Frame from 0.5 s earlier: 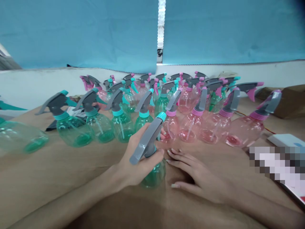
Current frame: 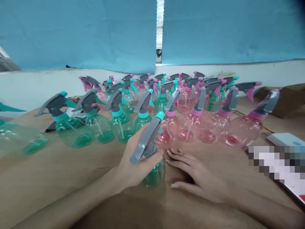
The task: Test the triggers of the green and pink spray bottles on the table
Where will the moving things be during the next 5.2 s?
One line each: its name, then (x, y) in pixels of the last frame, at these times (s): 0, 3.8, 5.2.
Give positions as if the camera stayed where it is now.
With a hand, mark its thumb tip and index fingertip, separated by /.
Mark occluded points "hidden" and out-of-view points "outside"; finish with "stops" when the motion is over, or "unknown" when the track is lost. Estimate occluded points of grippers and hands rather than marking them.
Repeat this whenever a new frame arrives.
green spray bottle: (152, 156) (44, 127) (44, 127)
green spray bottle: (69, 123) (55, 139) (130, 181)
left hand: (161, 148)/(164, 131) (36, 137)/(16, 126) (145, 160)/(149, 143)

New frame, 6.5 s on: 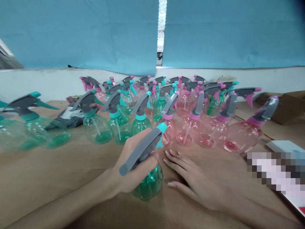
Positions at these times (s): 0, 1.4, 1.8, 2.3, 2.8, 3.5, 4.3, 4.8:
left hand: (157, 153)/(159, 151) (158, 150)/(155, 150) (159, 149)/(153, 151) (159, 149)/(156, 151) (158, 152)/(156, 153) (161, 148)/(158, 147) (161, 151)/(161, 142) (158, 153)/(161, 140)
right hand: (171, 186)/(164, 159) (173, 179)/(166, 161) stops

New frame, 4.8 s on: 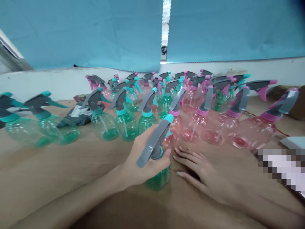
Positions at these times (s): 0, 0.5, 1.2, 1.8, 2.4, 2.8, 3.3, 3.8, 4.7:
left hand: (166, 149)/(169, 136) (168, 149)/(171, 136) (167, 150)/(170, 137) (165, 153)/(164, 151) (167, 150)/(170, 141) (168, 149)/(170, 140) (168, 149)/(170, 140) (168, 149)/(170, 139) (167, 150)/(169, 143)

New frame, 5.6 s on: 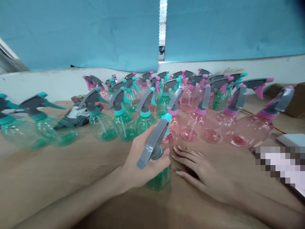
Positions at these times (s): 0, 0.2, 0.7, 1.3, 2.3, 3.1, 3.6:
green spray bottle: (157, 157) (157, 156) (157, 157) (157, 157) (156, 156) (134, 164) (60, 170)
left hand: (166, 150)/(168, 135) (166, 149)/(168, 133) (166, 149)/(168, 134) (167, 149)/(168, 134) (166, 148)/(166, 140) (144, 154)/(143, 136) (55, 169)/(53, 160)
right hand: (180, 174)/(172, 157) (180, 173)/(172, 157) (180, 174)/(171, 155) (180, 174)/(172, 155) (179, 174)/(172, 156) (131, 201)/(139, 161) (51, 208)/(76, 155)

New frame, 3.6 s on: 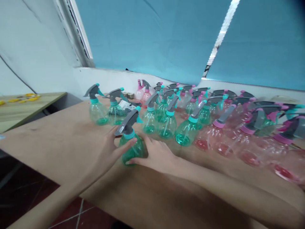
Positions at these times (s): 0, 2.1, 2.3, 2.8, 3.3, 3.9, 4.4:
green spray bottle: (131, 140) (132, 115) (133, 110) stops
green spray bottle: (150, 116) hidden (147, 127) (170, 151) (209, 157) (224, 153) (222, 151)
left hand: (136, 137)/(130, 131) (131, 116)/(127, 108) (135, 123)/(131, 114) (185, 140)/(182, 128) (218, 148)/(221, 144) (233, 146)/(236, 145) (232, 145)/(233, 143)

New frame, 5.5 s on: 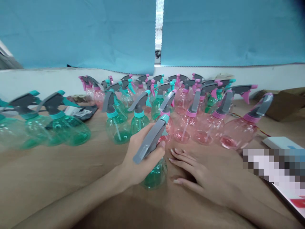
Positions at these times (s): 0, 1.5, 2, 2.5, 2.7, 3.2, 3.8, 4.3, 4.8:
left hand: (163, 144)/(165, 139) (160, 146)/(159, 144) (160, 145)/(159, 142) (162, 143)/(162, 138) (162, 143)/(164, 138) (161, 143)/(163, 137) (162, 144)/(164, 137) (160, 148)/(158, 144) (160, 148)/(161, 147)

